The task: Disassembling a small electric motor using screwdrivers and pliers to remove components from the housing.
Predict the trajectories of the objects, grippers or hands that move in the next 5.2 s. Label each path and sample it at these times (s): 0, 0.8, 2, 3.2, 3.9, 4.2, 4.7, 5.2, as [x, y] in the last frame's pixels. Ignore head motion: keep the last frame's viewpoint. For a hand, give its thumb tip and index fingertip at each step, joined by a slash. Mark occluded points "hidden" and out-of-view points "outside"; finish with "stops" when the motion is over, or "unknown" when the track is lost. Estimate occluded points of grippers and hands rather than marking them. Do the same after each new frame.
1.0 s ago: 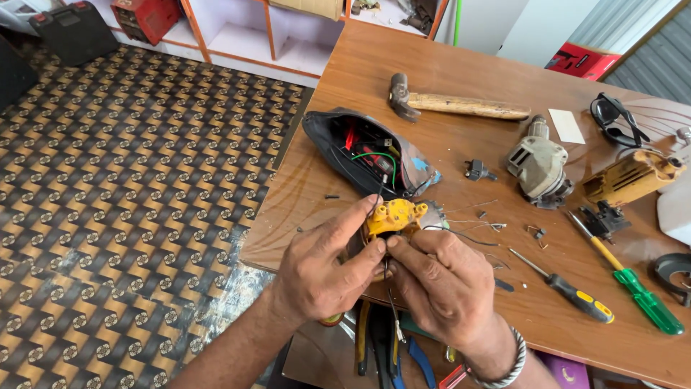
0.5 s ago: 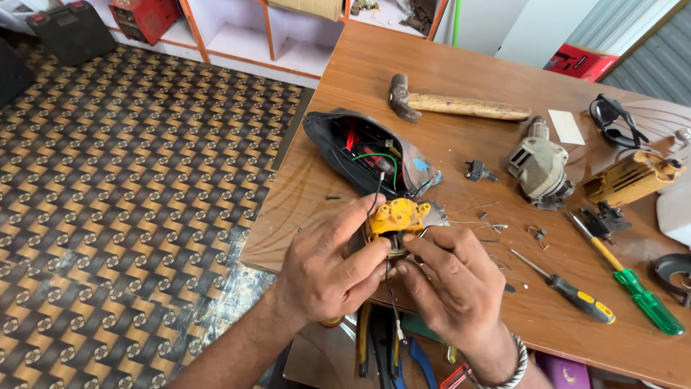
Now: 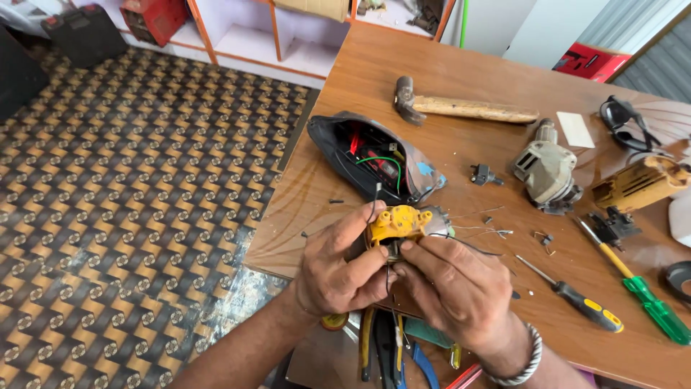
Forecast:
left hand: [395, 274]/[383, 249] [417, 261]/[369, 184] [402, 256]/[398, 186] [432, 277]/[397, 190] [425, 278]/[394, 193] [419, 276]/[398, 192] [414, 272]/[399, 194] [412, 266]/[398, 192]
right hand: [404, 263]/[409, 246] [442, 332]/[455, 314] [506, 301]/[514, 287] [427, 259]/[431, 251] [416, 253]/[422, 250] [427, 267]/[419, 248] [564, 273]/[577, 260] [600, 316]/[616, 293]

